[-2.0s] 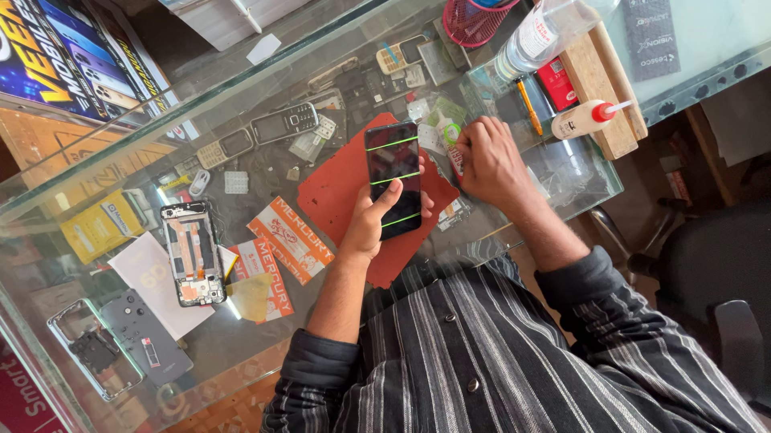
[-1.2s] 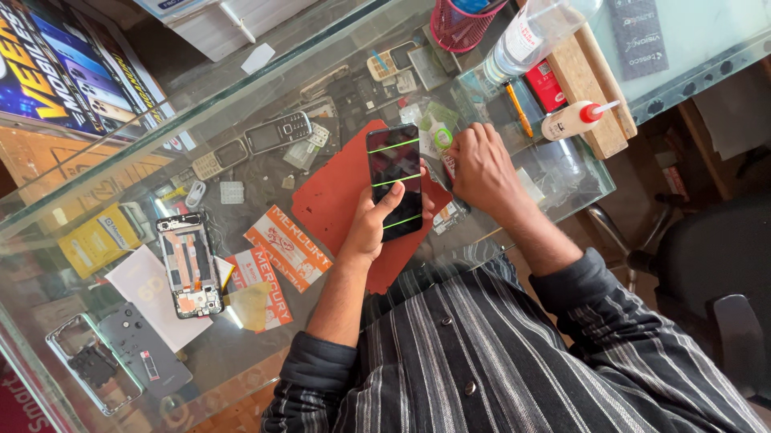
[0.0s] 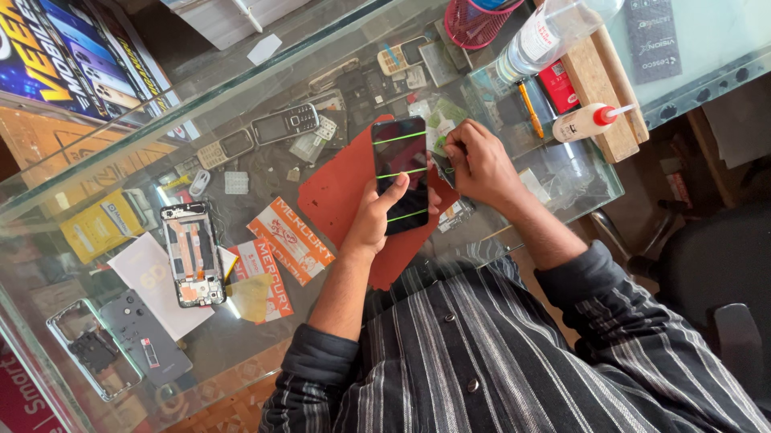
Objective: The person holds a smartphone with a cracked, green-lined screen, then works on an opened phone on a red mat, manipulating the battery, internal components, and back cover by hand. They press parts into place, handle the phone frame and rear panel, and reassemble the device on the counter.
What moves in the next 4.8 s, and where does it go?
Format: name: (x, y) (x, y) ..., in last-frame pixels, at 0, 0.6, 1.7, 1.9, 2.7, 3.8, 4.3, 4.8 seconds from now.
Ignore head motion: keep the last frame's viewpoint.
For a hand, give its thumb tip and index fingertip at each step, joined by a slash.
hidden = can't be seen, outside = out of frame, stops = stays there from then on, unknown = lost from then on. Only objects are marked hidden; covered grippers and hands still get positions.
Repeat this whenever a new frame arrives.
black smartphone wrapped in green bands: (401, 174) (390, 171) (411, 204) (435, 206) (375, 177) (396, 176) (418, 157) (410, 162)
green rubber band: (441, 152) (461, 147) (489, 158) (460, 182) (384, 175) (407, 173) (431, 138) (423, 144)
green rubber band: hidden hidden hidden hidden (460, 153) (451, 150) (438, 154) (430, 162)
green rubber band ring: hidden hidden hidden hidden (460, 150) (451, 146) (440, 153) (470, 123)
left hand: (406, 174)/(423, 168) (399, 175)/(412, 155) (400, 212)/(428, 189) (433, 211)/(433, 183) (367, 170)/(376, 164) (409, 171)/(408, 160) (436, 164)/(434, 159) (424, 170)/(425, 169)
right hand: (451, 149)/(453, 145) (466, 141)/(465, 136) (464, 194)/(476, 132) (448, 239)/(440, 143) (483, 151)/(481, 141) (460, 144)/(461, 141) (451, 160)/(454, 155) (446, 166)/(447, 152)

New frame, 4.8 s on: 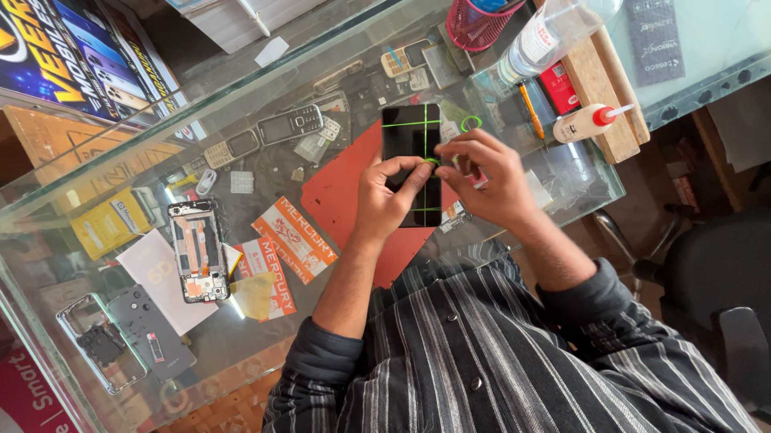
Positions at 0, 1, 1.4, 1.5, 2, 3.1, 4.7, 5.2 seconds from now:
black smartphone wrapped in green bands: (412, 162) (423, 227) (385, 189) (394, 200) (396, 188) (464, 190) hidden hidden
green rubber band: (425, 144) (391, 183) (378, 198) (378, 196) (376, 181) (447, 193) hidden hidden
green rubber band: (431, 162) (457, 209) (447, 204) (455, 200) (410, 183) (488, 182) hidden hidden
left hand: (426, 169)/(427, 169) (408, 242)/(418, 221) (378, 180)/(360, 163) (399, 187)/(378, 166) (402, 174)/(380, 156) (390, 178)/(424, 116) (390, 172)/(396, 160) (383, 176)/(389, 165)
right hand: (447, 166)/(448, 152) (454, 212)/(450, 199) (431, 225)/(434, 182) (437, 250)/(440, 165) (419, 234)/(411, 209) (483, 238)/(475, 215) unknown

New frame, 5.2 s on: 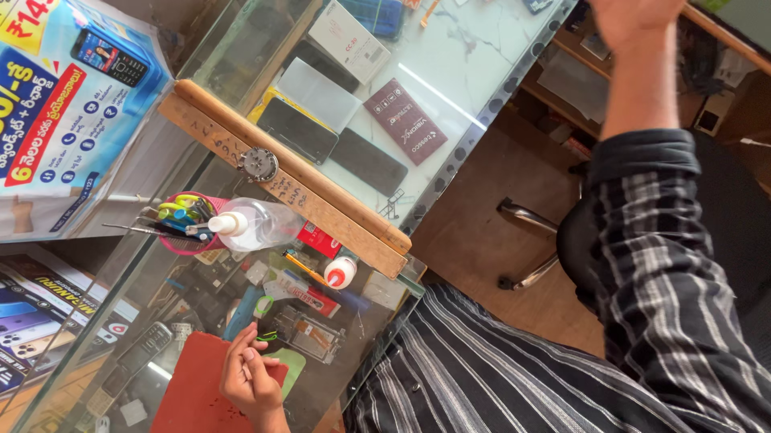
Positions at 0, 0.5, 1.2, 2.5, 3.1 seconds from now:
smartphone with lit screen: hidden (583, 36) (506, 123) (508, 103) (522, 83)
left hand: (248, 347)/(253, 329) (248, 345)/(259, 325) (254, 337)/(271, 318) (249, 337)/(266, 318) (247, 339)/(263, 320)

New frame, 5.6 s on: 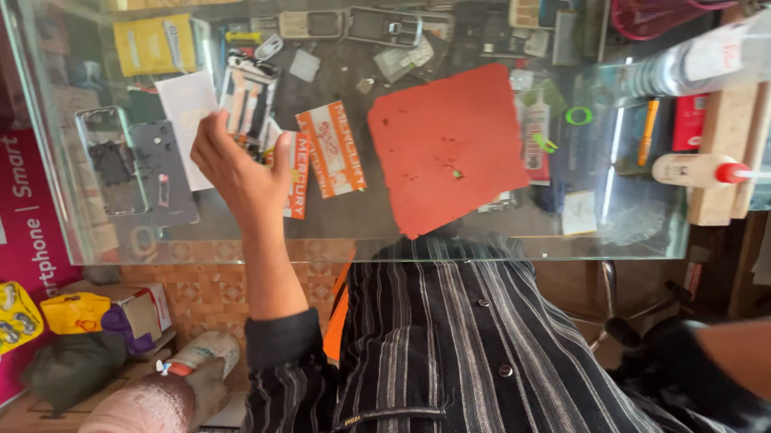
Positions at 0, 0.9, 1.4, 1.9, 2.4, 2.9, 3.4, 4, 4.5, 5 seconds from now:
opened phone with exposed internals: (248, 102) (251, 104) (445, 149) (442, 140) (440, 137) stops
left hand: (288, 135)/(234, 117) (279, 135)/(217, 104) (432, 188)/(422, 124) (436, 180)/(422, 109) (363, 141)/(320, 97) (298, 139)/(237, 75) (414, 150)/(396, 136) (421, 149)/(389, 134) (412, 148)/(389, 135) (415, 175)/(403, 119)

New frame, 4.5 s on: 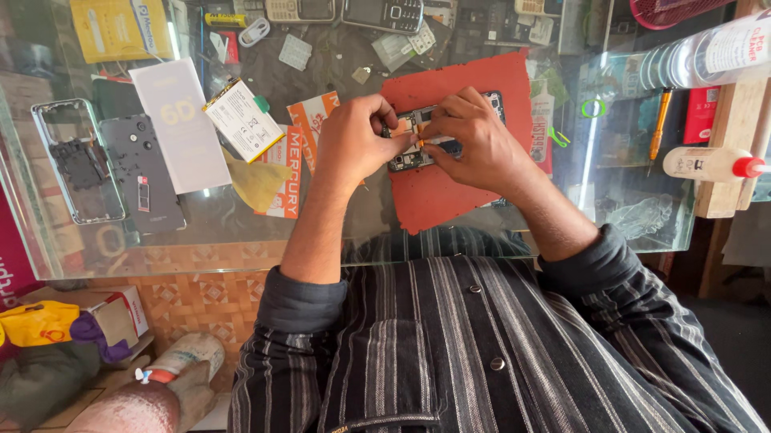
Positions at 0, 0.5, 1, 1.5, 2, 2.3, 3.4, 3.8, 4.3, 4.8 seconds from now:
opened phone with exposed internals: (443, 130) (443, 132) (447, 153) (442, 154) (436, 152) (434, 150) (397, 140) (430, 156) (439, 158) (440, 156)
left hand: (414, 143)/(389, 129) (419, 172)/(408, 113) (416, 152)/(418, 138) (422, 139)/(414, 123) (421, 141)/(416, 124) (421, 143)/(415, 124) (387, 150)/(384, 141) (409, 151)/(408, 142) (412, 141)/(413, 124) (417, 137)/(411, 120)
right hand: (430, 151)/(425, 136) (460, 142)/(454, 108) (461, 164)/(467, 153) (431, 162)/(444, 149) (428, 164)/(437, 145) (428, 163)/(437, 149) (400, 157)/(401, 149) (426, 157)/(423, 147) (433, 149)/(435, 147) (446, 145)/(450, 140)

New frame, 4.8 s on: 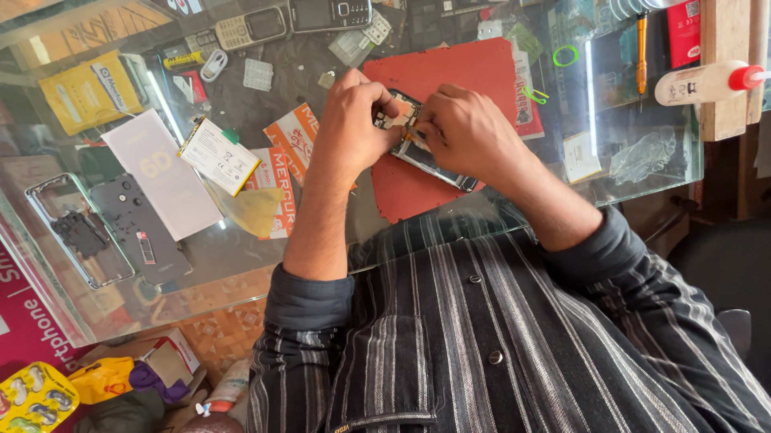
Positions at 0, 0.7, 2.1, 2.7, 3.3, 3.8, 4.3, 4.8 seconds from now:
right hand: (427, 130)/(429, 124) (418, 154)/(426, 141) (410, 147)/(418, 136) (413, 144)/(422, 135) (414, 144)/(423, 134) (414, 145)/(421, 135) (417, 144)/(423, 134) (422, 140)/(437, 133)

